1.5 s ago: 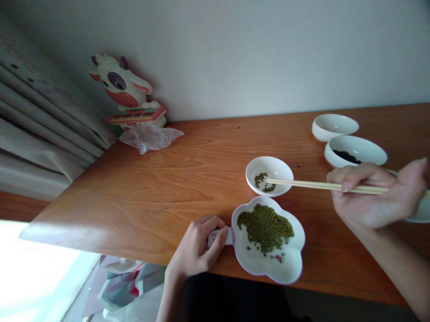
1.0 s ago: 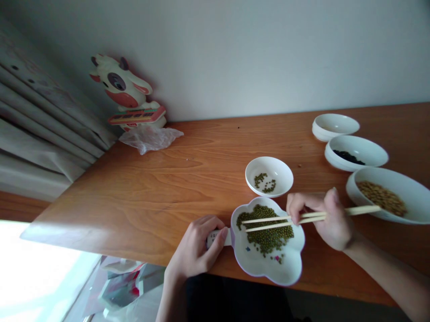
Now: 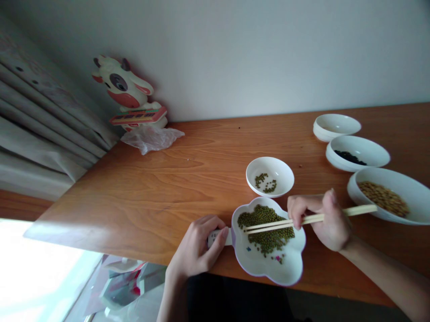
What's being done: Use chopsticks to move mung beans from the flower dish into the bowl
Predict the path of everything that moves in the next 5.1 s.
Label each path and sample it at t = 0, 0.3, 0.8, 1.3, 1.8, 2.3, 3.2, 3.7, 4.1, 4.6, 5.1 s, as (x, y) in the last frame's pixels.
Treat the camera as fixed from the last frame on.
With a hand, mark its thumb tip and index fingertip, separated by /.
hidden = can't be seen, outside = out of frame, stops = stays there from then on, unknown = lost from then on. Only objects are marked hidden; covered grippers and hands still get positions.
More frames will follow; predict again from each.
pair of wooden chopsticks: (311, 219) (336, 200) (344, 186) (308, 214) (306, 219) (309, 219) (308, 220) (310, 220) (341, 191) (343, 190) (310, 220)
right hand: (332, 191)/(300, 233) (380, 169)/(333, 206) (394, 158)/(340, 184) (333, 181)/(301, 224) (321, 193)/(294, 231) (326, 192)/(297, 231) (328, 198)/(297, 234) (329, 194)/(298, 233) (398, 162)/(339, 193) (408, 162)/(340, 192) (328, 198)/(296, 233)

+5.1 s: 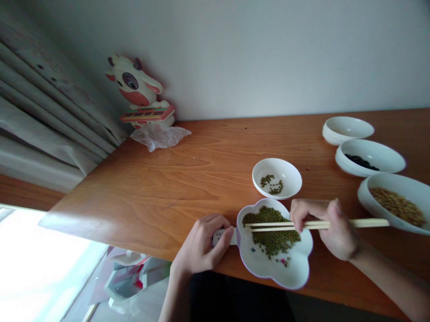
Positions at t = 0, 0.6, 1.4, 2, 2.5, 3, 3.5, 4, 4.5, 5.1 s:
pair of wooden chopsticks: (319, 224) (315, 224) (320, 219) (313, 222) (320, 219) (365, 191) (352, 195) (321, 226) (317, 227) (317, 228)
right hand: (339, 202)/(303, 236) (332, 202)/(302, 237) (346, 194)/(306, 231) (331, 197)/(301, 233) (346, 190)/(309, 231) (423, 162)/(365, 192) (400, 167)/(352, 200) (353, 205)/(304, 232) (341, 205)/(303, 236) (341, 210)/(302, 238)

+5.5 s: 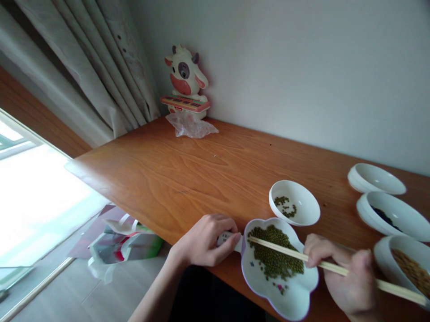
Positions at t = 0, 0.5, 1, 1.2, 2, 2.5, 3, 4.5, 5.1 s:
pair of wooden chopsticks: (336, 269) (330, 264) (331, 266) (330, 265) (334, 264) (336, 264) (367, 236) (339, 263) (371, 237)
right hand: (373, 258)/(312, 272) (373, 253)/(311, 267) (376, 258)/(310, 269) (374, 256)/(309, 270) (386, 254)/(317, 270) (384, 253)/(318, 269) outside/(378, 243) (377, 250)/(316, 267) (403, 223)/(378, 238)

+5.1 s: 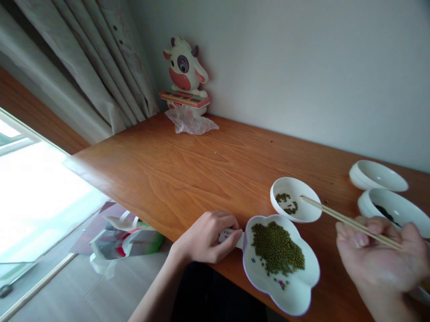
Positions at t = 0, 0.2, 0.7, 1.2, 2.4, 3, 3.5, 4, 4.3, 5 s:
pair of wooden chopsticks: (374, 234) (374, 231) (366, 222) (349, 199) (344, 227) (326, 235) (314, 258) (334, 264) (339, 274) (340, 274)
right hand: (407, 221)/(381, 236) (396, 220)/(379, 231) (372, 213)/(365, 218) (357, 211)/(357, 202) (359, 208)/(360, 225) (350, 216)/(340, 240) (322, 245)/(307, 265) (334, 248)/(316, 273) (337, 254)/(310, 284) (335, 256)/(307, 275)

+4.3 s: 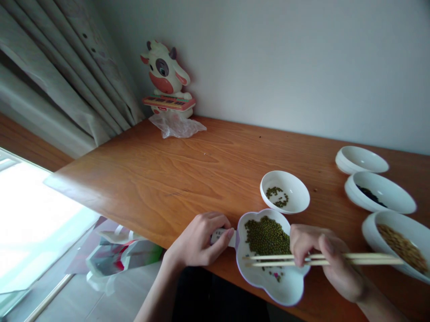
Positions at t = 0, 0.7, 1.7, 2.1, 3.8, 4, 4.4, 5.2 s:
pair of wooden chopsticks: (326, 259) (327, 259) (323, 252) (323, 243) (331, 255) (325, 257) (322, 253) (325, 249)
right hand: (322, 241)/(301, 273) (321, 242)/(298, 264) (315, 230)/(293, 251) (328, 219)/(309, 248) (361, 255)/(307, 258) (325, 243)/(303, 259) (314, 234)/(298, 256) (328, 226)/(308, 253)

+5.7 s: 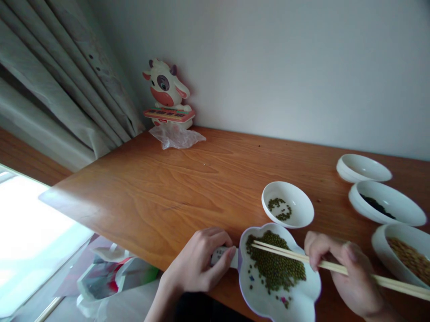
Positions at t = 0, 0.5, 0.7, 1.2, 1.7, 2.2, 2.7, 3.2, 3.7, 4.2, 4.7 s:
pair of wooden chopsticks: (341, 269) (338, 284) (342, 277) (351, 286) (333, 280) (346, 273) (340, 278) (343, 278) (343, 276) (344, 276) (339, 273)
right hand: (350, 246)/(318, 275) (338, 263)/(314, 295) (351, 259)/(318, 287) (349, 259)/(332, 310) (326, 256)/(310, 290) (360, 253)/(315, 278) (338, 256)/(306, 276) (362, 266)/(314, 280) (349, 258)/(310, 277) (356, 255)/(313, 278) (347, 255)/(309, 276)

